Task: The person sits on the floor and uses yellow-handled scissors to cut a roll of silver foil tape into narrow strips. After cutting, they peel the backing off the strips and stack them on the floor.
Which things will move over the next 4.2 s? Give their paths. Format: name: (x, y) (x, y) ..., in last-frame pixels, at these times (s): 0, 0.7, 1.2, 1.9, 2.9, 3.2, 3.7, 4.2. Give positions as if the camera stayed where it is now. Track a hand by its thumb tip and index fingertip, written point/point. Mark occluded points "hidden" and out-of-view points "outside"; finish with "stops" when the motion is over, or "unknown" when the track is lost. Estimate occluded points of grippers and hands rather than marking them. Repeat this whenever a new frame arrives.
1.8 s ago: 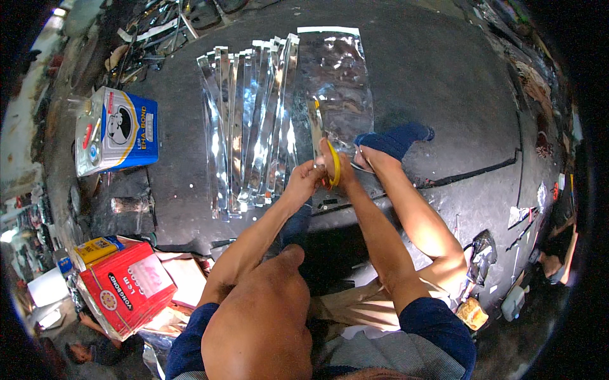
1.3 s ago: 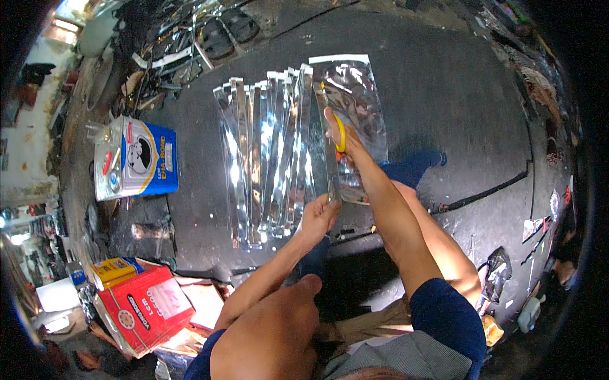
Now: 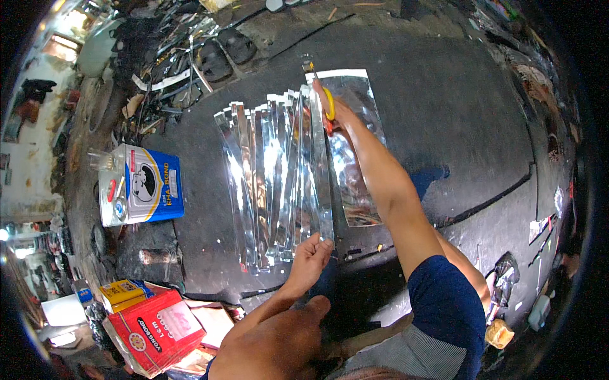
yellow and orange handled scissors: (324, 97) (375, 187) (364, 283) (358, 253) (356, 235) (350, 211) (353, 213) (351, 207)
narrow silver foil strip: (321, 161) (298, 172) hidden hidden hidden hidden hidden hidden
small yellow-taped cutting guide: (308, 66) (364, 129) (352, 232) (345, 206) (341, 187) (337, 166) (338, 165) (338, 159)
left hand: (329, 240)/(326, 254) (344, 219)/(343, 228) (338, 202)/(340, 202) (341, 200)/(340, 210) (345, 207)/(345, 214) stops
right hand: (315, 82)/(321, 111) (385, 168)/(365, 198) (368, 278)/(357, 298) (358, 244)/(353, 267) (351, 226)/(351, 251) (347, 202)/(347, 226) (349, 208)/(351, 231) (350, 200)/(347, 220)

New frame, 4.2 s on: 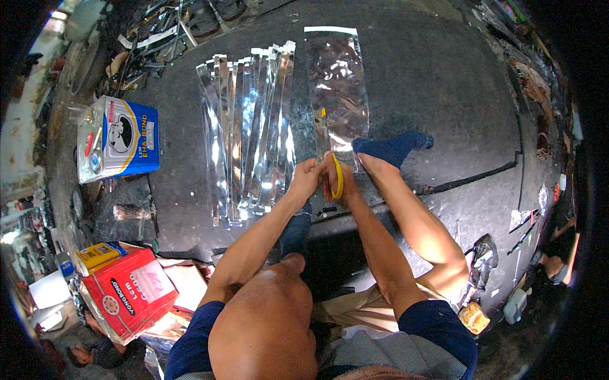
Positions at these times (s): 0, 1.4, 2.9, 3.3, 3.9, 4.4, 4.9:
yellow and orange handled scissors: (330, 162) (325, 86) (313, 50) (318, 44) (342, 58) (363, 218) (346, 222)
narrow silver foil strip: hidden (314, 110) (308, 111) (312, 109) (288, 111) stops
small yellow-taped cutting guide: (321, 113) (313, 50) (302, 17) (305, 4) (333, 14) (358, 155) (337, 167)
left hand: (323, 161)/(323, 173) (322, 163)/(319, 176) (311, 186)/(303, 201) (312, 188)/(300, 204) (268, 174)/(253, 167) (328, 158)/(327, 155) (326, 153)/(328, 153)
right hand: (331, 154)/(326, 176) (315, 73)/(316, 86) (305, 30)/(306, 42) (310, 25)/(305, 44) (343, 38)/(336, 68) (377, 205)/(351, 228) (353, 207)/(336, 236)

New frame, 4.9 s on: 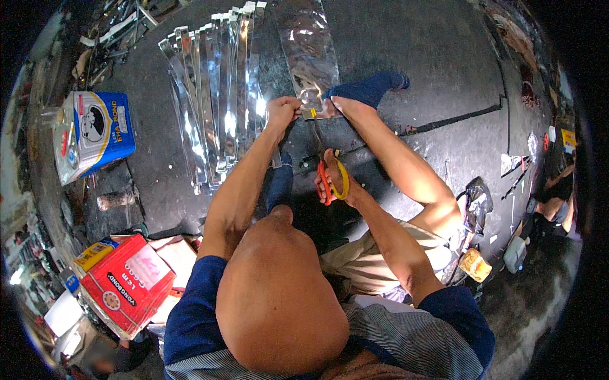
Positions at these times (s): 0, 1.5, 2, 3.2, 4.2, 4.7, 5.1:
yellow and orange handled scissors: (327, 168) (320, 146) (314, 114) (288, 18) (302, 4) (340, 163) (332, 174)
narrow silver foil strip: hidden hidden hidden (287, 62) (257, 70) (257, 70) hidden
small yellow-taped cutting guide: (310, 113) (303, 95) (297, 67) outside outside (325, 100) (314, 118)
left hand: (299, 103)/(301, 102) (309, 114)/(307, 121) (308, 111)/(308, 117) (298, 114)/(291, 125) (252, 146)/(231, 132) (310, 111)/(310, 110) (308, 105)/(311, 105)
right hand: (332, 151)/(320, 184) (316, 135)/(317, 163) (310, 105)/(309, 130) (277, 1)/(283, 23) outside/(297, 16) (348, 147)/(329, 176) (331, 159)/(322, 186)

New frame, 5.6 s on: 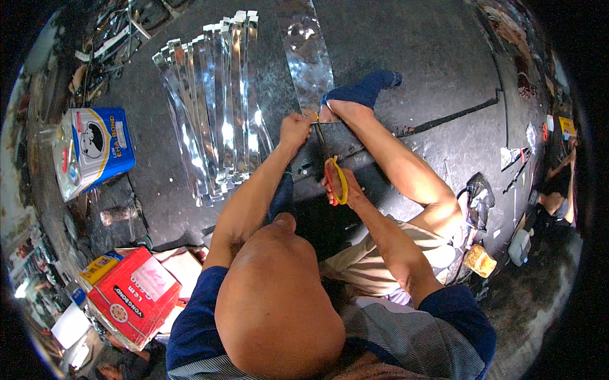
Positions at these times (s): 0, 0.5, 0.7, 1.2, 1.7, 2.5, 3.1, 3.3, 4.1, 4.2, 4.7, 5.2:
yellow and orange handled scissors: (332, 170) (329, 174) (330, 171) (332, 171) (333, 180) (328, 169) (325, 159) (325, 159) (322, 135) (319, 132) (319, 126) (307, 86)
wide silver foil sheet: (308, 53) (307, 54) (306, 54) (307, 53) (304, 59) (306, 63) (305, 64) (303, 65) (305, 58) (302, 58) (301, 57) (300, 52)
small yellow-taped cutting guide: (314, 118) (310, 122) (311, 117) (314, 118) (312, 128) (309, 118) (306, 108) (305, 109) (302, 85) (299, 82) (297, 77) (287, 47)
left hand: (312, 115)/(308, 126) (305, 117)/(308, 128) (298, 109)/(304, 117) (303, 106)/(305, 113) (304, 122)/(304, 125) (310, 131)/(305, 140) (310, 128)/(309, 136) stops
right hand: (327, 160)/(326, 185) (330, 160)/(323, 189) (328, 159)/(322, 186) (329, 160)/(324, 185) (331, 171)/(328, 195) (324, 162)/(321, 184) (319, 149)/(320, 175) (320, 148)/(322, 175) (312, 127)/(313, 143) (312, 121)/(311, 137) (312, 115)/(310, 133) (295, 75)/(299, 85)

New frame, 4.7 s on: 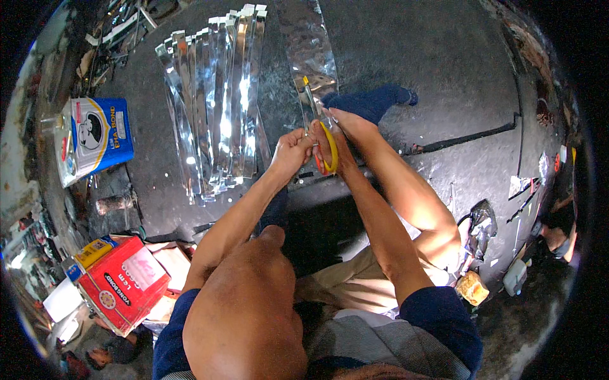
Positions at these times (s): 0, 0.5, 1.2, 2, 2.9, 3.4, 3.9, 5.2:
yellow and orange handled scissors: (322, 136) (313, 91) (296, 5) (447, 193) (439, 301) (439, 268) (438, 248) (304, 323)
wide silver foil sheet: (311, 59) (310, 54) (317, 68) (317, 68) (317, 68) (317, 68) (324, 62) (298, 156)
narrow silver foil strip: hidden (303, 107) (278, 68) hidden hidden hidden hidden hidden
small yellow-taped cutting guide: (303, 82) (295, 47) outside (455, 76) (459, 309) hidden hidden hidden
left hand: (316, 136)/(315, 145) (313, 138)/(312, 145) (290, 150)/(289, 159) (307, 109)/(302, 87) (475, 312)/(474, 299) (437, 250)/(437, 242) (306, 130)/(300, 133) (240, 334)/(163, 308)
right hand: (314, 124)/(311, 142) (300, 79)/(306, 89) outside/(291, 17) (468, 193)/(421, 204) (409, 318)/(421, 297) (427, 266)/(431, 259) (422, 240)/(428, 240) (284, 355)/(294, 310)

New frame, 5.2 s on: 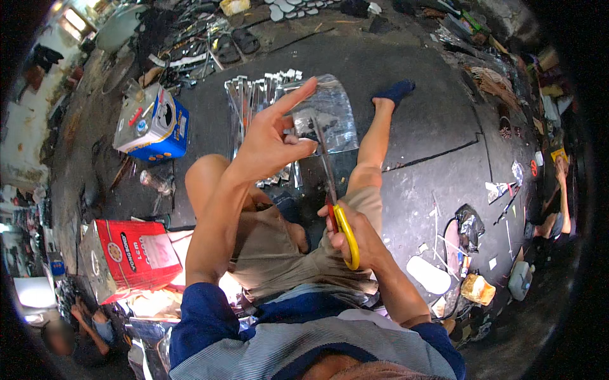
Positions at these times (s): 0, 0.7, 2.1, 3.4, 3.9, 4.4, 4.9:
wide silver foil sheet: (330, 114) (327, 119) (329, 131) (339, 135) (328, 120) (336, 123) (333, 108)
left hand: (312, 148)/(313, 83) (311, 148)/(310, 91) (321, 158)/(319, 94) (324, 157)/(326, 100) (315, 144)/(307, 82) (325, 161)/(323, 98) (322, 151)/(313, 88)
right hand: (321, 240)/(325, 217) (325, 234)/(327, 219) (339, 231)/(324, 218) (342, 236)/(332, 217) (339, 246)/(341, 234) (340, 235)/(330, 217) (335, 229)/(334, 221)

